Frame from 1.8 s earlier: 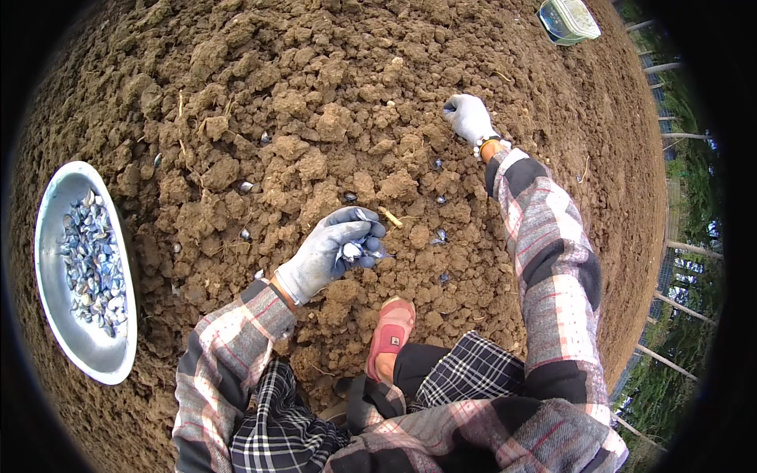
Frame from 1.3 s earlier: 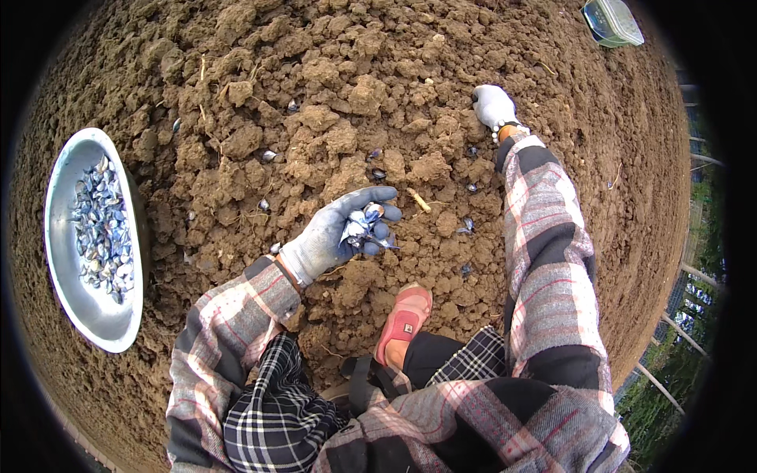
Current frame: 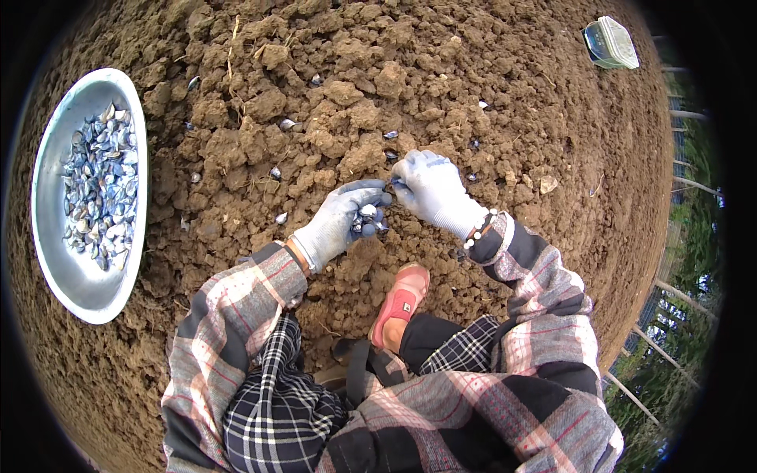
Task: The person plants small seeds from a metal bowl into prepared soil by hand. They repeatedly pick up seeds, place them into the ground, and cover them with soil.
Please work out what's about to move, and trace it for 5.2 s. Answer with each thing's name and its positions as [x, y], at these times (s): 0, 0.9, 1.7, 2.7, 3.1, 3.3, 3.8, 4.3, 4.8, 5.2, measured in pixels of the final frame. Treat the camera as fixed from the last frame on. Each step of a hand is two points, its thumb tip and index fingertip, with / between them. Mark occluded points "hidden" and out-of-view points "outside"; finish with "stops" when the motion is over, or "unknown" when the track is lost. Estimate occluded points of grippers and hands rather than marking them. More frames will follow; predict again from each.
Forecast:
handful of blue-coated garlic cloves: [368, 219] [338, 176] [334, 156] [357, 170] [354, 163] [344, 151] [332, 145] [338, 132] [325, 161] [293, 146]
blue-coated garlic clove: [394, 181] [377, 158] hidden hidden hidden hidden hidden hidden hidden hidden
blue-coated garlic clove: hidden hidden hidden hidden [367, 128] [433, 50] [421, 46] [422, 42] [410, 32] hidden
blue-coated garlic clove: hidden hidden hidden hidden hidden hidden hidden hidden [327, 125] [324, 85]
left hand: [372, 187]/[381, 186] [324, 147]/[340, 138] [316, 126]/[337, 115] [345, 135]/[372, 126] [355, 134]/[366, 121] [338, 123]/[358, 114] [321, 119]/[344, 110] [325, 102]/[354, 94] [308, 130]/[334, 120] [274, 117]/[304, 102]
right hand: [402, 181]/[400, 170] [374, 169]/[363, 166] [420, 78]/[411, 69] [371, 151]/[365, 133] [391, 139]/[377, 123] [429, 55]/[431, 51] [431, 49]/[425, 44] [429, 44]/[425, 34] [340, 127]/[334, 108] [332, 35]/[329, 35]

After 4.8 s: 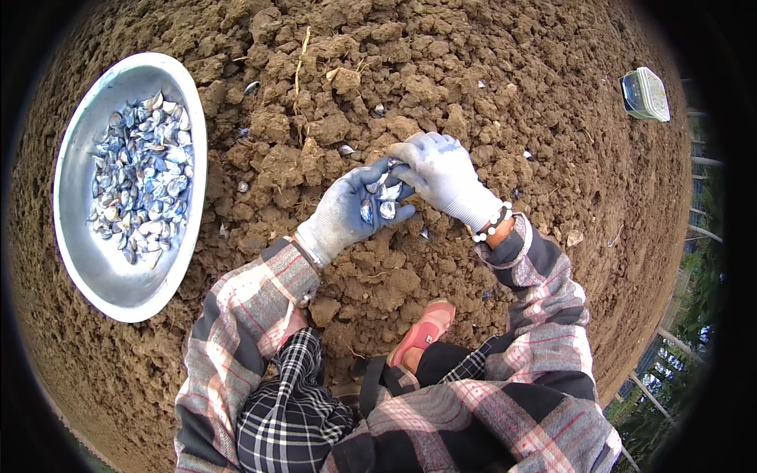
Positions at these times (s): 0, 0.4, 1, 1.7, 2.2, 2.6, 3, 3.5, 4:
handful of blue-coated garlic cloves: [382, 197] [353, 178] [352, 186] [322, 170] [300, 158] [285, 149] hidden hidden hidden
blue-coated garlic clove: [392, 164] [392, 122] [391, 65] [391, 65] [391, 65] [391, 65] [391, 65] hidden hidden
blue-coated garlic clove: hidden hidden [349, 157] [405, 25] [398, 26] [392, 28] stops
blue-coated garlic clove: hidden hidden hidden hidden hidden [283, 134] [280, 82] [280, 44] hidden
left hand: [369, 164]/[396, 159] [337, 145]/[367, 133] [316, 123]/[372, 128] [297, 144]/[296, 125] [310, 144]/[309, 127] [251, 111]/[297, 110] [288, 123]/[303, 120] [305, 142]/[304, 125] [302, 145]/[301, 126]
right hand: [401, 165]/[397, 145] [395, 63]/[391, 62] [355, 166]/[342, 147] [398, 28]/[407, 24] [415, 33]/[422, 28] [325, 96]/[316, 71] [305, 142]/[300, 128] [289, 52]/[289, 51] [270, 57]/[273, 56]

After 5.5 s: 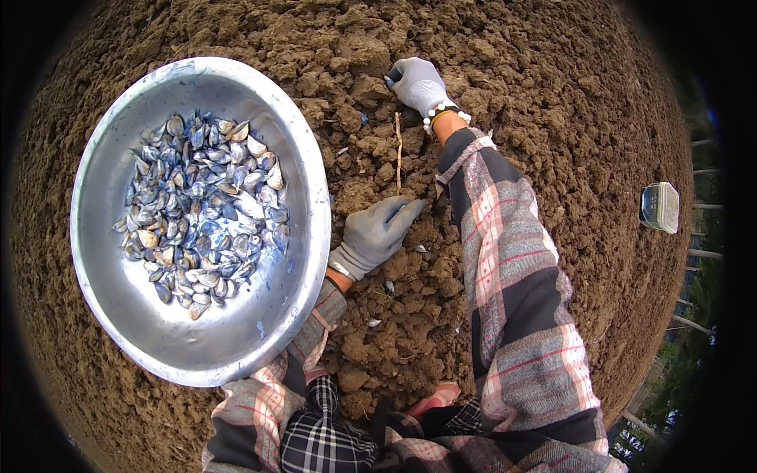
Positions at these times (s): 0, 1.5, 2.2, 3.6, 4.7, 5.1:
blue-coated garlic clove: hidden hidden hidden hidden [500, 313] [572, 254]
left hand: [401, 218]/[422, 200] [398, 170]/[396, 144] [384, 189]/[386, 165] [344, 141]/[332, 125] [519, 292]/[510, 292] [380, 208]/[371, 175]
right hand: [394, 81]/[395, 77] [443, 76]/[448, 75] [421, 41]/[422, 41] [513, 328]/[532, 316] [494, 321]/[503, 310] [570, 257]/[573, 253]

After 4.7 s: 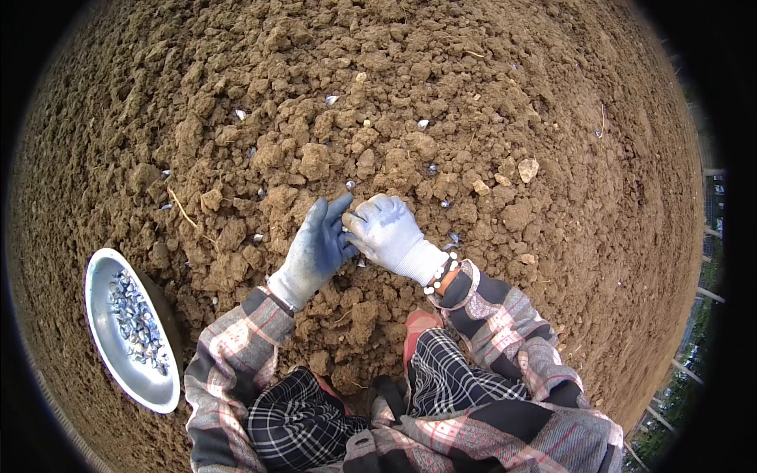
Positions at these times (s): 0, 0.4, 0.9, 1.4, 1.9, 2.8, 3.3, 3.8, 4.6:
blue-coated garlic clove: [345, 228] [425, 93] hidden hidden hidden hidden hidden hidden hidden
left hand: [320, 199]/[353, 198] [213, 239]/[193, 228] [207, 243]/[194, 228] [214, 239]/[200, 224] [219, 234]/[201, 222] [255, 196]/[229, 168] [246, 142]/[223, 116] [263, 188]/[238, 157] [317, 351]/[296, 319]
right hand: [350, 238]/[350, 222] [425, 97]/[427, 91] [412, 87]/[414, 86] [428, 87]/[428, 87] [300, 156]/[294, 134] [290, 151]/[294, 130] [279, 154]/[283, 132] [283, 110]/[291, 84] [333, 266]/[316, 225]

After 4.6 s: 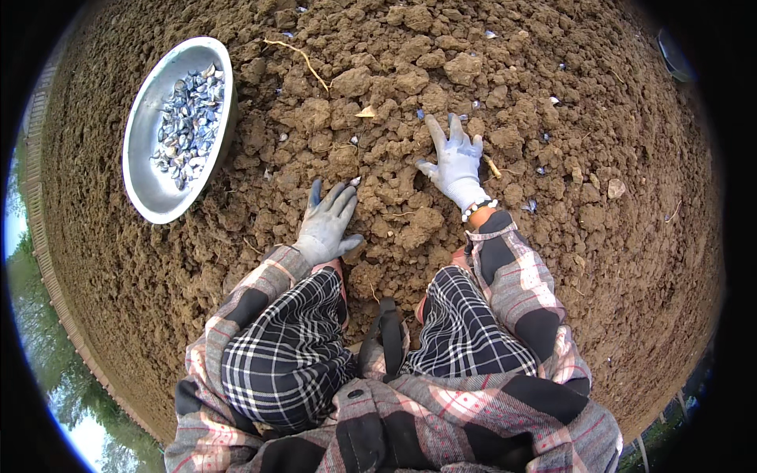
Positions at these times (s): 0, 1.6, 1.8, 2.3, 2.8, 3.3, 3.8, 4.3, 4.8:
left hand: [358, 237]/[357, 196] [319, 212]/[322, 154] [313, 211]/[320, 152] [316, 206]/[325, 149] [314, 208]/[321, 150] [308, 203]/[319, 150] stops
right hand: [421, 165]/[429, 120] [453, 133]/[461, 100] [522, 120]/[538, 105] [510, 139]/[520, 114] [451, 167]/[472, 142] [546, 116]/[560, 102] [580, 135]/[602, 126] [563, 163]/[577, 144] [574, 211]/[596, 200]

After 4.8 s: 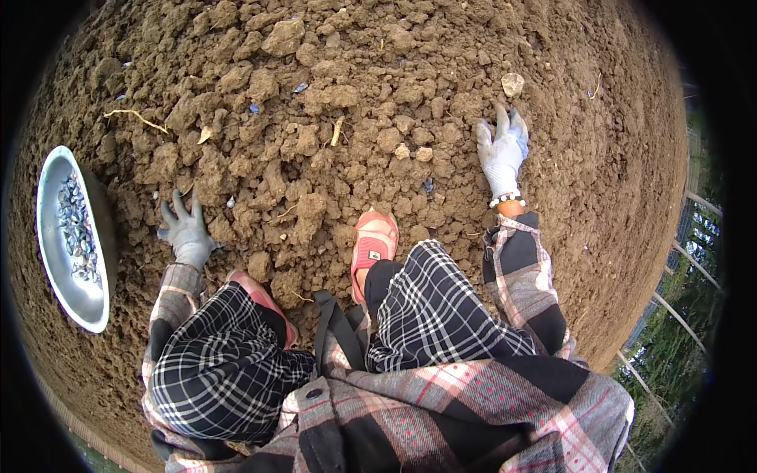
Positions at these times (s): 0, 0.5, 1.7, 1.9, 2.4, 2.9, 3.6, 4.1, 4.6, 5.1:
left hand: [208, 246]/[192, 190] [207, 246]/[193, 191] [215, 244]/[197, 187] [217, 240]/[201, 183] [219, 242]/[201, 187] [224, 248]/[225, 217] [233, 214]/[218, 200] [243, 199]/[226, 199] [195, 283]/[172, 275] [171, 302]/[151, 285]
right hand: [471, 127]/[492, 106] [421, 189]/[427, 164] [325, 215]/[297, 213] [333, 214]/[306, 201] [325, 213]/[317, 185] [355, 185]/[345, 170] [357, 191]/[347, 174] [362, 179]/[352, 165] [373, 177]/[362, 165] [358, 169]/[357, 164]

